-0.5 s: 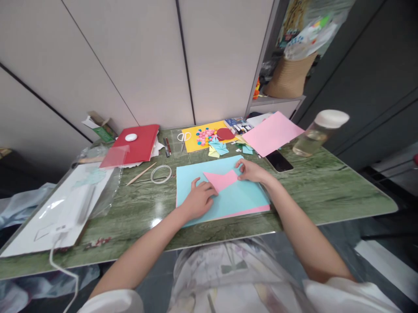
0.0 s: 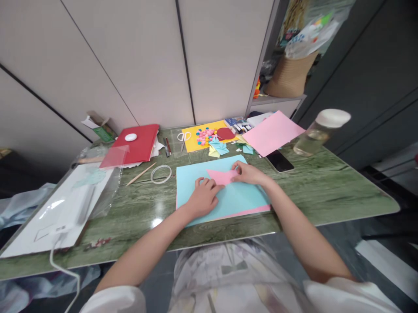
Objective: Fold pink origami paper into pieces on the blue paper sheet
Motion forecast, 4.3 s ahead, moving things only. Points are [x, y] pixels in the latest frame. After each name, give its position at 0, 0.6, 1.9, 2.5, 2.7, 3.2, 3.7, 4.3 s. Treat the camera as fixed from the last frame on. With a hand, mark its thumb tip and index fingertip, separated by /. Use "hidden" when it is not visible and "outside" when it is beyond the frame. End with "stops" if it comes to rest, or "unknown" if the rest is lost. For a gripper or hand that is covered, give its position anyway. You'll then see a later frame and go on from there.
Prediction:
left hand: [215, 197]/[224, 188] [218, 195]/[225, 189] [212, 194]/[219, 193] [211, 194]/[218, 194] [209, 195]/[218, 194] [203, 186]/[210, 174] [220, 176]/[220, 171] [207, 189]/[217, 176]
right hand: [233, 181]/[234, 171] [227, 185]/[230, 171] [243, 179]/[241, 169] [245, 178]/[241, 170] [244, 172]/[242, 169] [226, 189]/[218, 181] [223, 171]/[227, 174] [227, 169]/[230, 168]

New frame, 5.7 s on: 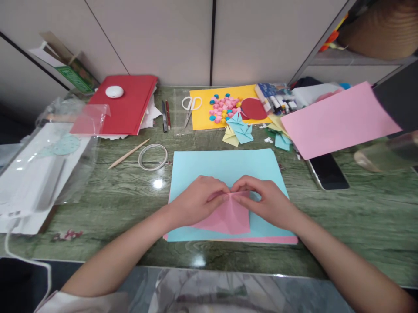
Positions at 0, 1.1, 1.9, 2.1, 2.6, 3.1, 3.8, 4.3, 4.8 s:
left hand: [228, 195]/[230, 200] [228, 193]/[225, 197] [227, 191]/[222, 197] [227, 191]/[217, 198] [226, 190]/[216, 198] [226, 190]/[217, 198] [226, 190]/[216, 197] [226, 193]/[219, 200] [220, 202]/[217, 208]
right hand: [235, 197]/[233, 196] [240, 188]/[244, 192] [240, 185]/[250, 190] [240, 183]/[254, 190] [240, 182]/[252, 190] [241, 181]/[252, 189] [241, 181]/[253, 189] [238, 185]/[251, 191] [237, 202]/[240, 205]

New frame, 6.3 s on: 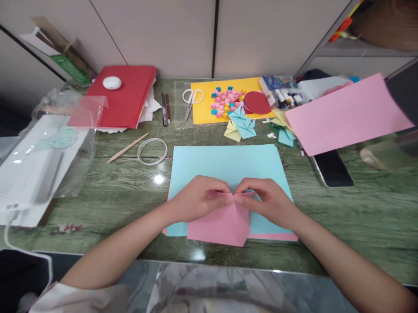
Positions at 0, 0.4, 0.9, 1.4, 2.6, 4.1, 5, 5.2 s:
small pink origami paper: [221, 221] [222, 216] [222, 214] [221, 212] [229, 199] [234, 197] [238, 176] [238, 170]
left hand: [232, 199]/[227, 207] [230, 198]/[223, 202] [228, 192]/[215, 198] [228, 190]/[213, 197] [226, 192]/[221, 184] [230, 189]/[207, 188] [220, 168]/[207, 142] [214, 167]/[206, 147]
right hand: [235, 199]/[236, 202] [240, 192]/[242, 196] [240, 186]/[243, 191] [240, 186]/[246, 192] [245, 175]/[245, 178] [260, 165]/[267, 179] [269, 157]/[276, 169] [272, 155]/[277, 166]

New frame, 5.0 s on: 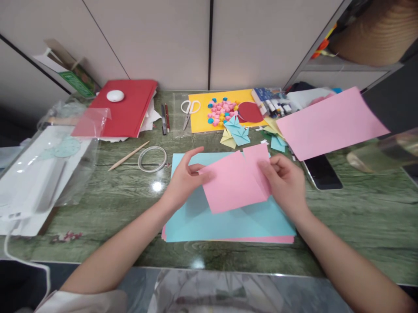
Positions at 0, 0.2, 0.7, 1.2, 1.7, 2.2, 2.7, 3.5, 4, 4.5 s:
small pink origami paper: [233, 181] [233, 175] [231, 180] [230, 181] [229, 182] [229, 182] [229, 182] [225, 173] stops
narrow pink paper strip: hidden hidden hidden [260, 168] [259, 169] [257, 168] [257, 168] [250, 161] [255, 157] [255, 156]
left hand: [216, 174]/[204, 150] [210, 172]/[203, 154] [224, 187]/[223, 170] [222, 187]/[220, 165] [222, 186]/[220, 165] [221, 187]/[219, 165] [221, 186]/[220, 165] [219, 182]/[217, 164] [219, 184]/[214, 161] [218, 184]/[214, 162]

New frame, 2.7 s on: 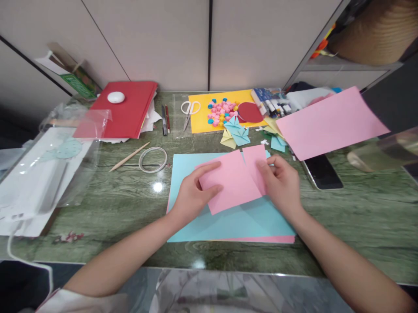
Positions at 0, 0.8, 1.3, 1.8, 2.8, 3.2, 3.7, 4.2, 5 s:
small pink origami paper: [229, 182] [225, 173] [222, 171] [222, 172] [221, 166] [221, 171] [217, 169] [217, 168] [213, 165]
narrow pink paper strip: [257, 168] [250, 161] [255, 157] [255, 156] [252, 155] [257, 170] [258, 167] [258, 166] [251, 162]
left hand: [221, 186]/[220, 165] [219, 182]/[217, 164] [220, 184]/[215, 162] [218, 185]/[214, 162] [217, 179]/[215, 165] [215, 180]/[218, 172] [213, 180]/[215, 168] stops
right hand: [259, 163]/[265, 173] [258, 161]/[264, 175] [266, 161]/[267, 172] [267, 161]/[268, 173] [257, 167]/[263, 177] [248, 183]/[247, 183] [248, 180]/[252, 187] stops

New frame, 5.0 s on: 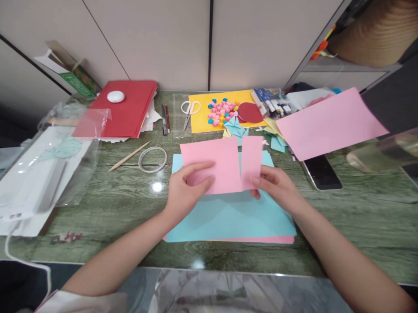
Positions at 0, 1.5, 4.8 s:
small pink origami paper: [213, 165] [210, 158] [181, 150]
narrow pink paper strip: [251, 162] [253, 153] hidden
left hand: [213, 178]/[212, 165] [211, 176]/[209, 158] [164, 147]/[164, 142]

